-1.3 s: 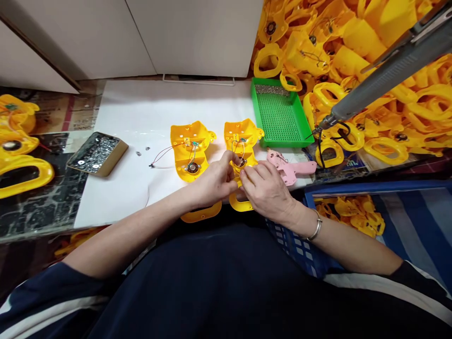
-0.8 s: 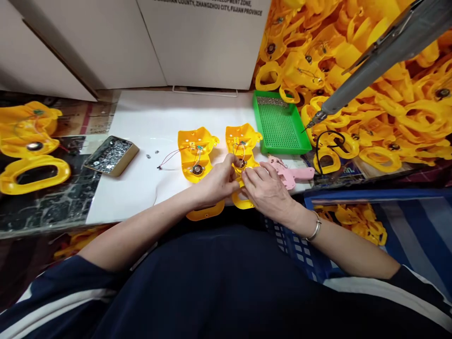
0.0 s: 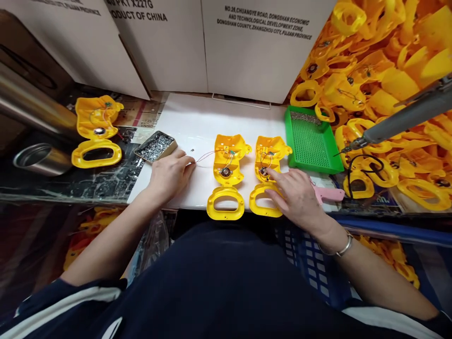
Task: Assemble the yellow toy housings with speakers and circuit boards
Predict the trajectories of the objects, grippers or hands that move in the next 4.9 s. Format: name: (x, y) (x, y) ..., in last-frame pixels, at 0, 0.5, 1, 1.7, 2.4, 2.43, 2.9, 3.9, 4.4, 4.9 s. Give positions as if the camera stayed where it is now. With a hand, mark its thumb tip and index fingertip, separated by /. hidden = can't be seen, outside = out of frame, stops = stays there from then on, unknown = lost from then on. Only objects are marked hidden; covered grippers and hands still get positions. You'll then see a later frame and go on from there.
yellow toy housing with speaker and ring handle: (227, 175) (227, 175) (227, 175) (226, 178) (226, 178) (226, 178) (227, 177) (226, 175) (224, 182) (223, 184)
left hand: (193, 163)/(193, 163) (234, 174)/(224, 169) (231, 180)/(227, 159) (223, 173)/(218, 150) (219, 192)/(220, 161) (218, 193)/(220, 161) (218, 192)/(221, 161) (219, 189)/(220, 156) (218, 197)/(214, 160) (216, 200)/(214, 163)
right hand: (267, 189)/(266, 170) (229, 172)/(227, 169) (228, 171)/(233, 178) (229, 173)/(233, 178) (228, 180)/(231, 183) (228, 181)/(231, 184) (230, 181)/(229, 185) (227, 196)/(226, 197) (231, 173)/(230, 175) (223, 177)/(224, 175)

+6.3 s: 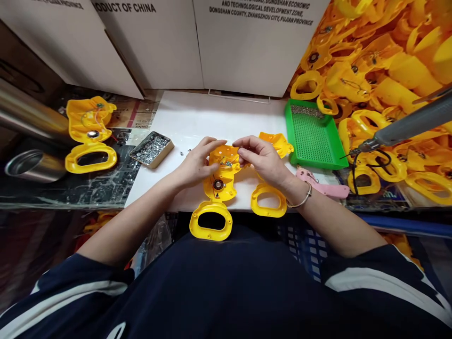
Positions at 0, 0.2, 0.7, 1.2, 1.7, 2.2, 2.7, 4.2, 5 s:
yellow toy housing with speaker and ring handle: (218, 188) (218, 192) (220, 193) (223, 198) (228, 199) (233, 189) stops
pink hot glue gun: (320, 186) (320, 186) (320, 186) (320, 186) (317, 193) (347, 148) (308, 127) (314, 125) (319, 123)
left hand: (217, 164)/(227, 142) (218, 168)/(228, 149) (238, 163)/(236, 159) (238, 164)/(237, 165) (246, 166)/(242, 169) (252, 169)/(252, 172) (252, 173)/(260, 174) (250, 173)/(258, 175) (247, 159)/(244, 163)
right hand: (238, 151)/(235, 146) (237, 154)/(237, 149) (234, 152)/(237, 151) (255, 161)/(253, 154) (324, 201)/(310, 180) (326, 157)/(316, 147) (294, 136)/(297, 150) (300, 138)/(313, 145) (302, 139)/(292, 135)

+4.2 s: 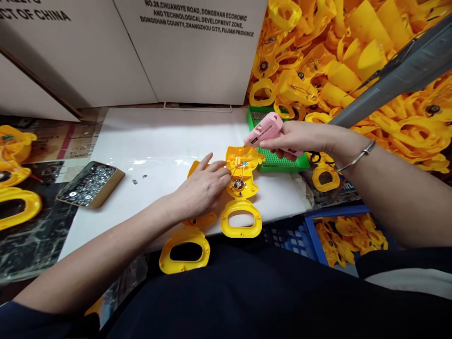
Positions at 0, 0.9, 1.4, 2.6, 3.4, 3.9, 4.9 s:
yellow toy housing with speaker and ring handle: (198, 209) (195, 211) (193, 213) (193, 214) (195, 216) (195, 213) (191, 215)
pink hot glue gun: (268, 131) (271, 130) (243, 153) hidden (292, 199) (301, 189) (301, 189)
left hand: (215, 188)/(225, 188) (206, 176)/(204, 180) (202, 178)/(200, 183) (201, 179)/(201, 183) (200, 175)/(196, 178) (202, 175)/(203, 176) (203, 179)/(207, 177)
right hand: (257, 146)/(273, 150) (258, 148)/(251, 142) (237, 170)/(225, 165) unknown

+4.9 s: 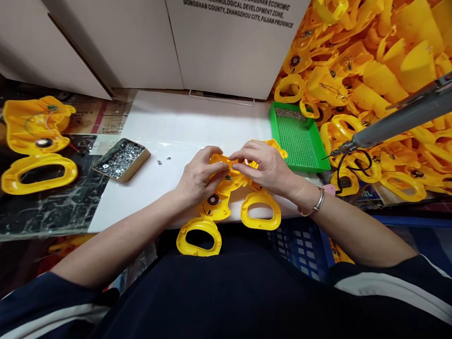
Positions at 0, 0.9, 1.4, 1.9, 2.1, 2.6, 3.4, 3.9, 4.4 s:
yellow toy housing with speaker and ring handle: (213, 202) (213, 201) (213, 201) (213, 201) (212, 201) (212, 202) (211, 203) (211, 207) (208, 214)
left hand: (226, 169)/(229, 168) (226, 169)/(229, 169) (226, 168)/(230, 168) (227, 169)/(228, 170) (227, 169)/(228, 170) (225, 168)/(225, 169) (223, 170)/(224, 168) (220, 174)/(226, 159) (216, 172)/(224, 159)
right hand: (232, 164)/(229, 164) (235, 164)/(237, 165) (233, 166)/(237, 167) (236, 163)/(237, 166) (235, 162)/(238, 165) (235, 155)/(236, 159) (233, 159)/(235, 160) (235, 160)/(237, 164) (233, 167)/(235, 171)

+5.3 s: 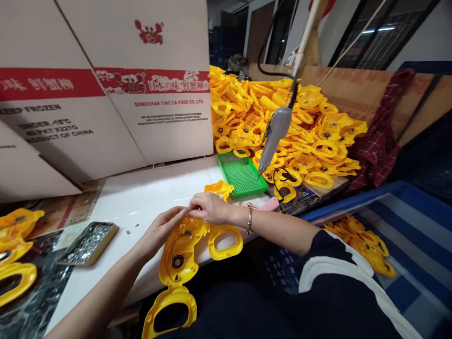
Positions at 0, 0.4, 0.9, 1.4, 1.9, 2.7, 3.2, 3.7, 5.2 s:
yellow toy housing with speaker and ring handle: (178, 265) (183, 270) (191, 260) (192, 261) (175, 261) (162, 260) (140, 260) stops
yellow toy housing with speaker and ring handle: (221, 217) (221, 217) (221, 217) (221, 217) (221, 217) (218, 212) (209, 232) (205, 241) (202, 242)
left hand: (190, 212)/(193, 214) (202, 219)/(201, 214) (207, 209)/(204, 210) (203, 207)/(199, 203) (186, 206)/(186, 203) (170, 204)/(171, 199) (164, 202)/(164, 198) (194, 205)/(199, 199) (189, 207)/(197, 199)
right hand: (190, 212)/(192, 215) (192, 215)/(196, 218) (200, 207)/(198, 207) (193, 218)/(195, 212) (184, 212)/(185, 209) (212, 192)/(212, 191) (214, 229)/(211, 231) (217, 213)/(213, 213) (194, 233)/(199, 236)

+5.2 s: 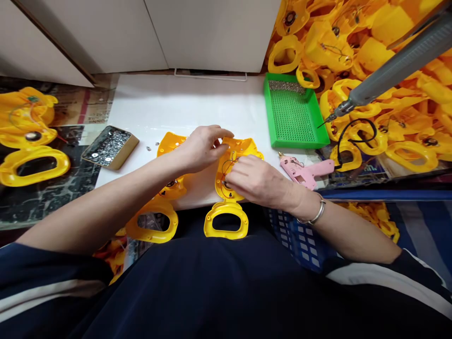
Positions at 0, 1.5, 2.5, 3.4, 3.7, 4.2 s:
left hand: (224, 145)/(235, 138) (233, 149)/(238, 144) (233, 151)/(238, 143) (232, 152)/(238, 146) stops
right hand: (228, 178)/(231, 182) (254, 140)/(252, 144) (252, 141)/(250, 145) stops

